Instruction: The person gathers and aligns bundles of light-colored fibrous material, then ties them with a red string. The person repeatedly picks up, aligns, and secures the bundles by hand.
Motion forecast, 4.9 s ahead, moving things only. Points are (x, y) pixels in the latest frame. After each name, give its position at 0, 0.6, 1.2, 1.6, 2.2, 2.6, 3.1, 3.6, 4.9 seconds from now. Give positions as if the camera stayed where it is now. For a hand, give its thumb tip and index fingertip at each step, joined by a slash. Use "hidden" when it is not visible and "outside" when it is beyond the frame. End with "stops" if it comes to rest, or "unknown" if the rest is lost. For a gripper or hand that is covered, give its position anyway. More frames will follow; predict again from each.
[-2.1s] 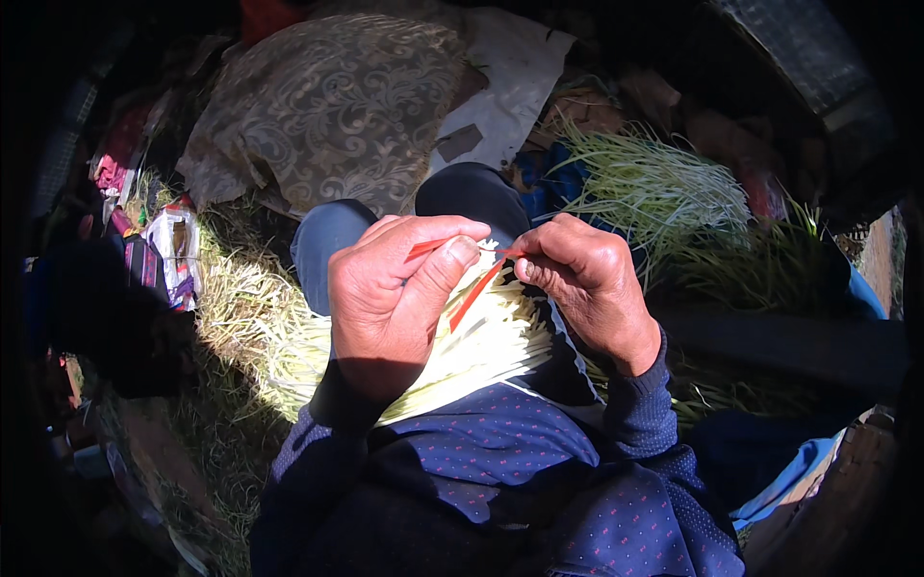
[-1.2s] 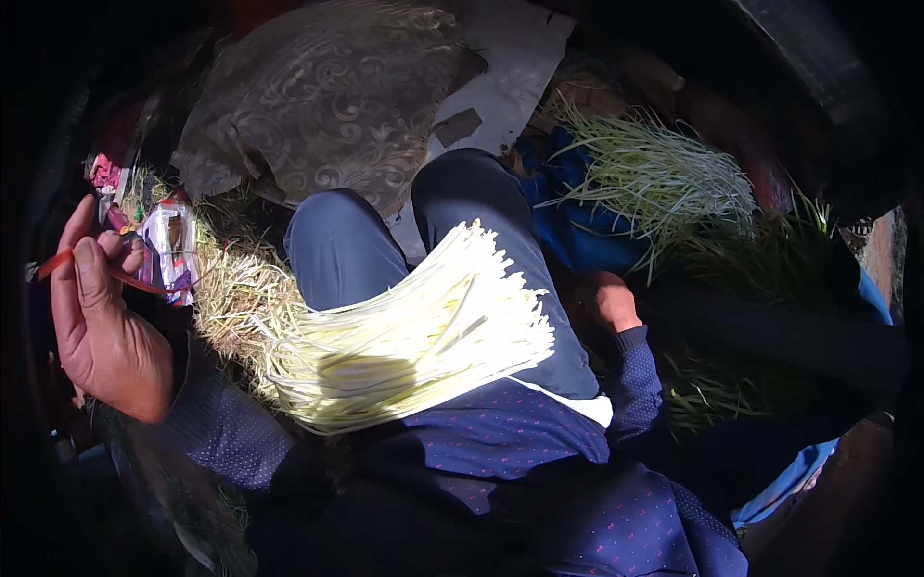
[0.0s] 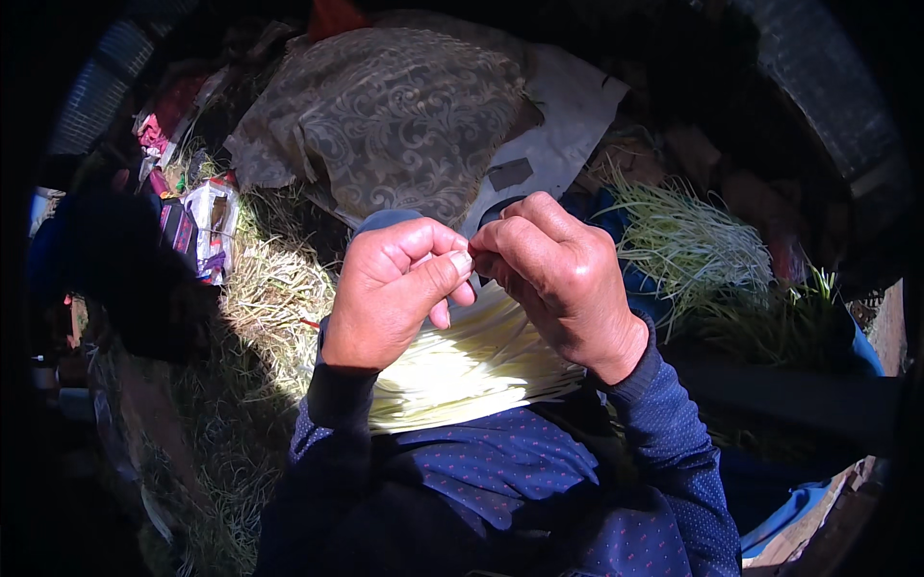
red string: (469, 257) (502, 262) (459, 243) (441, 248) (381, 273) (344, 315) (343, 315) (340, 313) (339, 305)
left hand: (463, 256)/(472, 263) (459, 293)/(471, 285) (465, 257)/(459, 206) (444, 251)/(450, 240) (386, 274)/(387, 267) (346, 315)/(347, 306) (346, 315)/(348, 307) (340, 314)/(339, 306) (336, 305)/(336, 296)
right hand: (497, 268)/(488, 246) (559, 207)/(561, 203) (482, 269)/(482, 252) (491, 284)/(488, 244) outside outside outside (487, 562)/(442, 504) outside

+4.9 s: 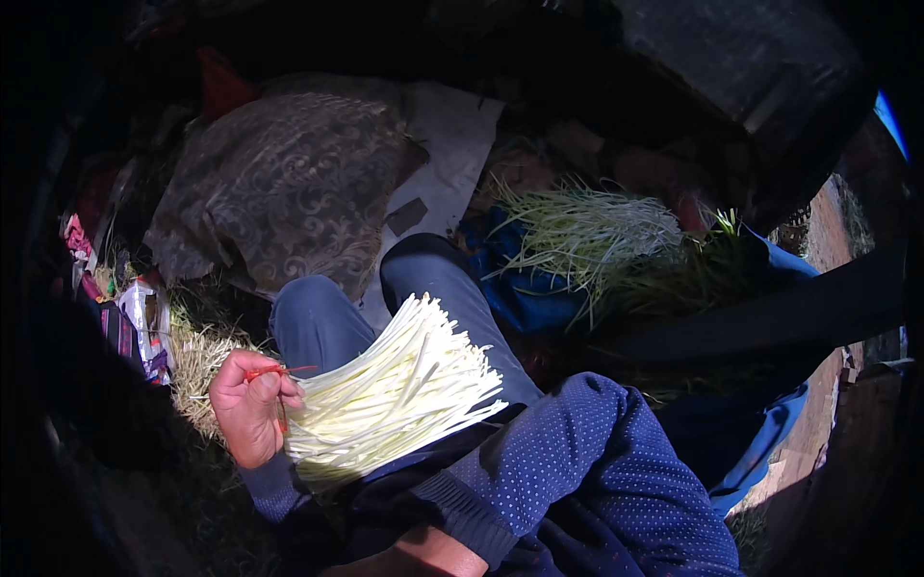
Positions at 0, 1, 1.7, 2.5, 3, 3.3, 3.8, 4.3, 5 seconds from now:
red string: (271, 372) (307, 349) (309, 347) (320, 356) (327, 352) (322, 345) (321, 342) (331, 323) (309, 319)
left hand: (269, 373)/(267, 366) (315, 348)/(312, 341) (317, 347)/(320, 339) (327, 352)/(329, 350) (327, 347)/(326, 347) (329, 345)/(332, 343) (341, 340)/(348, 339) (336, 337)/(345, 336) (310, 321)/(321, 320)
right hand: outside outside (349, 399)/(342, 378) (386, 574)/(350, 568) outside outside (335, 350)/(347, 332) (355, 315)/(359, 309) (344, 342)/(333, 327)

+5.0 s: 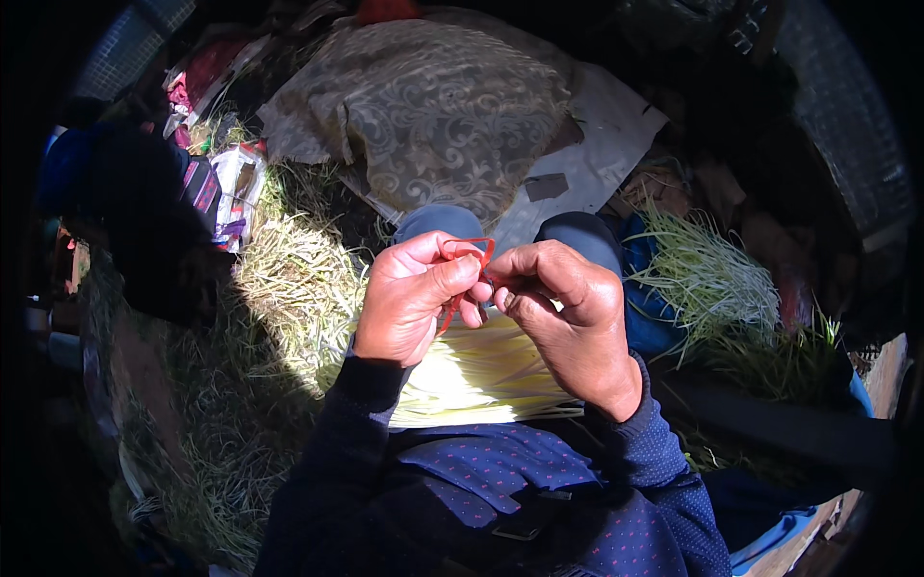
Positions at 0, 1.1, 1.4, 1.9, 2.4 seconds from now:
red string: (468, 254) (477, 280) (482, 272) (484, 289) (497, 287)
left hand: (467, 257)/(475, 260) (486, 290)/(492, 289) (481, 279)/(486, 270) (476, 302)/(477, 303) (486, 297)/(490, 288)
right hand: (498, 293)/(496, 274) (504, 295)/(501, 288) (497, 290)/(501, 284) (498, 305)/(496, 294) (508, 286)/(510, 269)

